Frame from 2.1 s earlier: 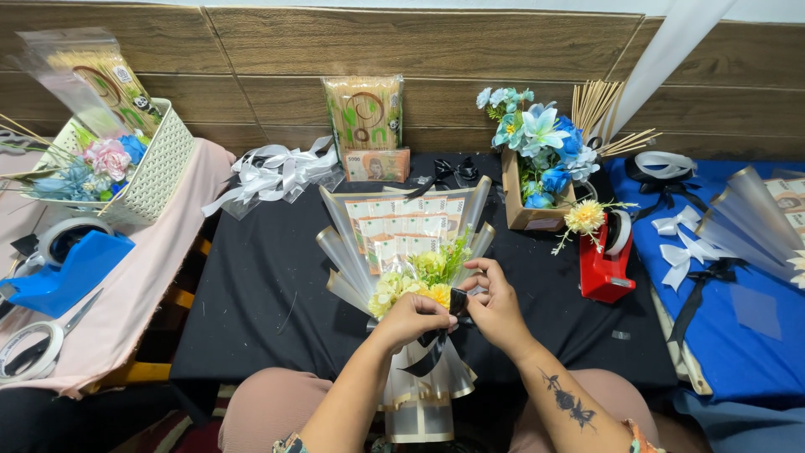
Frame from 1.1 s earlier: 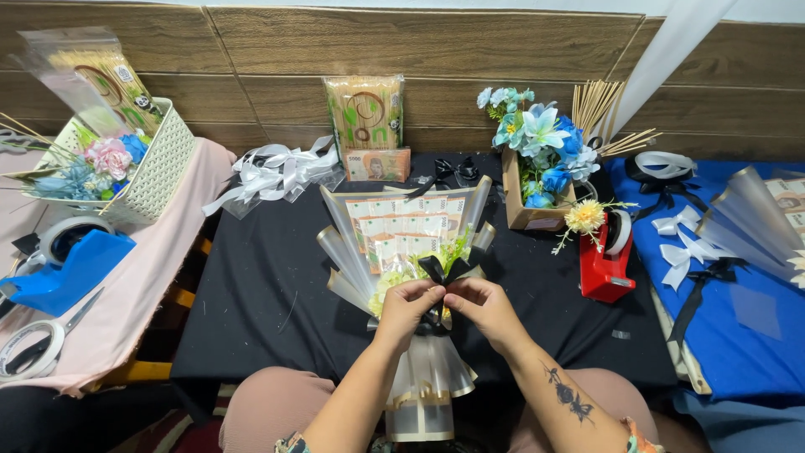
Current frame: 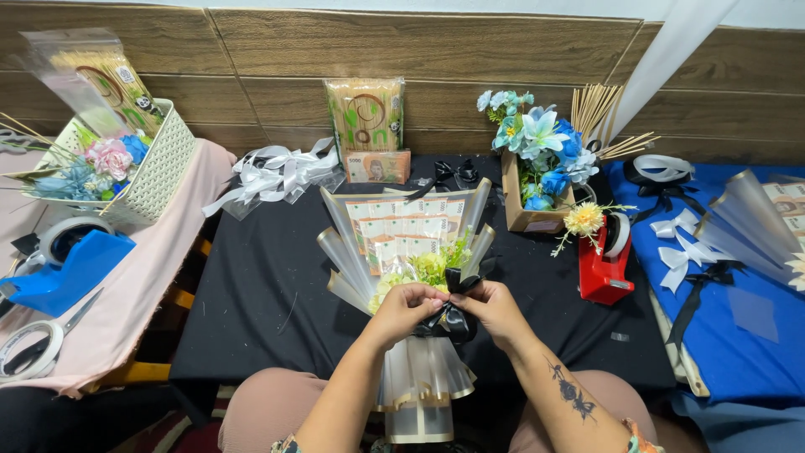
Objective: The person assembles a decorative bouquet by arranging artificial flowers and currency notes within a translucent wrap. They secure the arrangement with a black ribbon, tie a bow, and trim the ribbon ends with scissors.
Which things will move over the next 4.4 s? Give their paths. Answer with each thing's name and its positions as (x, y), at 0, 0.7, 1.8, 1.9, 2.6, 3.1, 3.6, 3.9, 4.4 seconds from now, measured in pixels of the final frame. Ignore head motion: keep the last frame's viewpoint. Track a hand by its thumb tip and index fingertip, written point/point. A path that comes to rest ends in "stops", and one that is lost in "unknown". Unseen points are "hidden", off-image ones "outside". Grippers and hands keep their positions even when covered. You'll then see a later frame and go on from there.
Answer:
left hand: (441, 303)/(444, 298) (445, 295)/(440, 298) (439, 291)/(439, 287) (438, 290)/(438, 287) (435, 287)/(434, 287) (441, 291)/(436, 287) (436, 281)/(433, 286) stops

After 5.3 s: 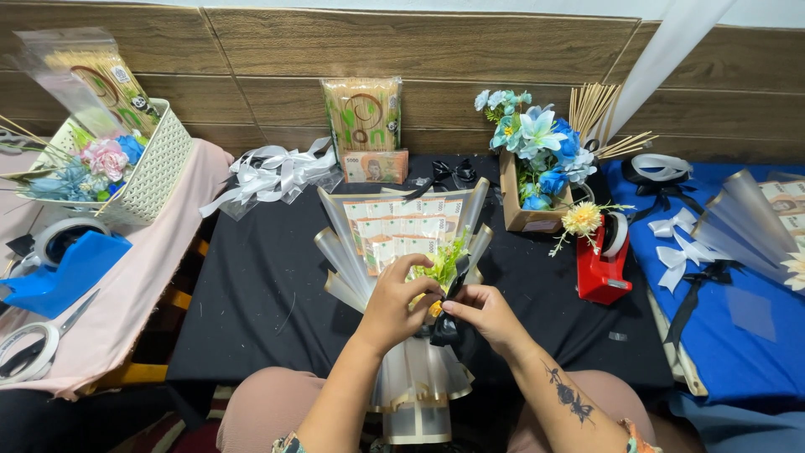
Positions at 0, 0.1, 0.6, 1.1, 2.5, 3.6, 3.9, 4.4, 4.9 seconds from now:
black satin ribbon bow: (447, 303) (447, 303) (447, 302) (445, 301) (445, 303) (447, 294) (452, 298) (446, 292) (432, 287)
left hand: (437, 292)/(437, 295) (437, 290)/(435, 294) (437, 290)/(436, 292) (435, 286)/(436, 292) (433, 289)/(436, 290) (439, 297)/(438, 285) (446, 313)/(446, 287) (454, 296)/(443, 285) (434, 281)/(418, 265)
right hand: (439, 305)/(445, 307) (439, 304)/(445, 306) (443, 304)/(448, 305) (440, 304)/(444, 305) (440, 308)/(445, 307) (453, 299)/(453, 281) (453, 296)/(456, 294) (450, 300)/(456, 302) (465, 285)/(467, 281)

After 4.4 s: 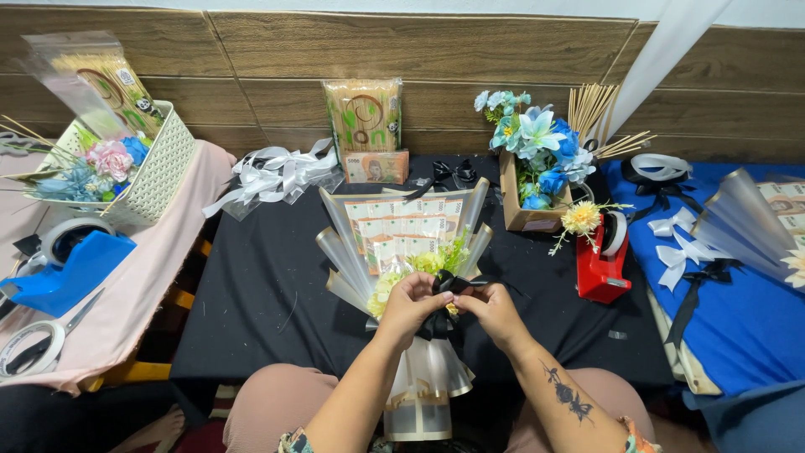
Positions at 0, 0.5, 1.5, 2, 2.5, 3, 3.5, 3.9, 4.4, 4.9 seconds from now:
black satin ribbon bow: (447, 291) (432, 285) (462, 295) (492, 265) (464, 275) (468, 277) (468, 278) (460, 278) (455, 269) (452, 268)
left hand: (454, 295)/(443, 283) (434, 279)/(418, 264) (461, 314)/(457, 296) (435, 246)/(443, 256) (456, 277)/(454, 276) (464, 271)/(467, 275) (468, 282)/(463, 278) (459, 280)/(452, 276) (450, 270)/(444, 266) (447, 268)/(443, 266)
right hand: (451, 299)/(456, 300) (465, 284)/(467, 279) (468, 297)/(475, 296) (506, 275)/(499, 269) (487, 283)/(488, 264) (479, 272)/(483, 281) (480, 272)/(482, 282) (524, 255)/(527, 246) (615, 269)/(619, 275) (615, 270)/(624, 273)

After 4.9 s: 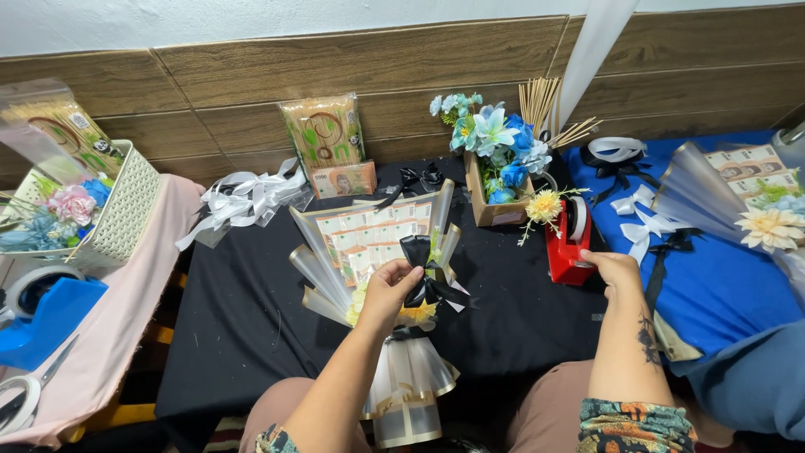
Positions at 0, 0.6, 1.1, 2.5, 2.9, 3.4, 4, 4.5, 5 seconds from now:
black satin ribbon bow: (425, 269) (423, 271) (424, 270) (427, 269) (406, 260) (432, 260) (440, 271) stops
small piece of clear tape: hidden hidden hidden hidden (555, 262) (485, 257) (441, 285) stops
left hand: (420, 270)/(416, 268) (419, 274)/(415, 265) (420, 274)/(415, 265) (419, 272)/(401, 264) (401, 261)/(388, 255) (429, 284)/(415, 263) (438, 291)/(421, 271) (432, 282)/(417, 269) (433, 281)/(416, 264)
right hand: (582, 251)/(591, 253) (582, 269)/(591, 270) (579, 271)/(588, 271) (575, 271)/(585, 277) (555, 266)/(561, 274) (488, 264)/(488, 234) (443, 287)/(442, 282) (457, 277)/(459, 280) (441, 281)/(444, 278)

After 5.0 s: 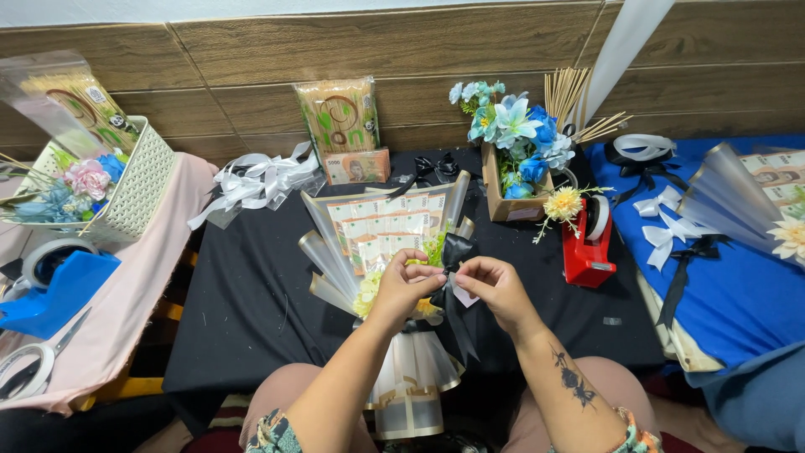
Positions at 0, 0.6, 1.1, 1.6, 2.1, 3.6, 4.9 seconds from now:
left hand: (445, 278)/(428, 259) (447, 281)/(430, 262) (449, 283)/(434, 264) (438, 271)/(419, 257) (437, 274)/(418, 258) (444, 284)/(427, 260) (451, 294)/(450, 274)

